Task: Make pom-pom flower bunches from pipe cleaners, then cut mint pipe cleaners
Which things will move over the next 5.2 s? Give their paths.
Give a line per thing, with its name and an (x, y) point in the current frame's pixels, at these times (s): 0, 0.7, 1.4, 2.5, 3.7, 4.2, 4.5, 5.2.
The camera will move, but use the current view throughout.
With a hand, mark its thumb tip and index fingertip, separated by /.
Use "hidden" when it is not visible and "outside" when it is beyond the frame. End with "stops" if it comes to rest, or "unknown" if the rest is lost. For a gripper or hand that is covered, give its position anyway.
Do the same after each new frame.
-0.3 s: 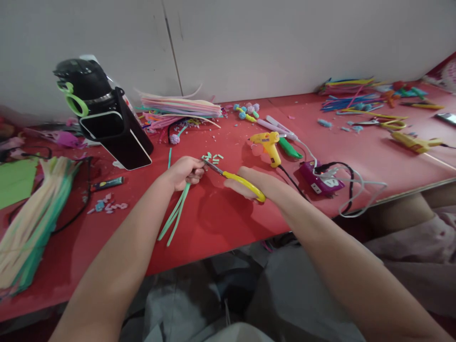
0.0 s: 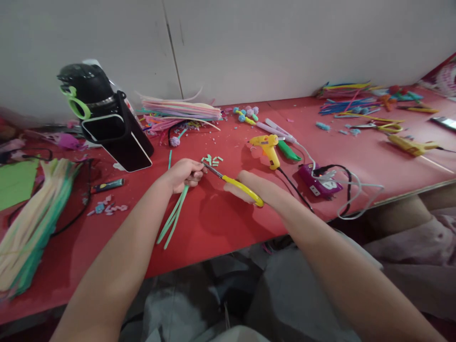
yellow-handled scissors: (229, 181) (232, 160) (237, 167) (231, 187) (235, 176) (231, 162) (233, 159) (235, 179)
bunch of mint pipe cleaners: (182, 198) (189, 210) (178, 194) (182, 197) (183, 198) (190, 207) (189, 206) (178, 184)
left hand: (204, 167)/(206, 172) (223, 182)/(227, 166) (199, 159)/(199, 168) (207, 163)/(204, 173) (207, 168)/(207, 174) (224, 181)/(223, 176) (226, 180)/(222, 185) (188, 151)/(189, 160)
right hand: (226, 193)/(240, 195) (210, 172)/(225, 171) (221, 172)/(243, 181) (223, 192)/(243, 202) (221, 182)/(241, 194) (212, 175)/(229, 174) (214, 174)/(229, 170) (220, 184)/(244, 194)

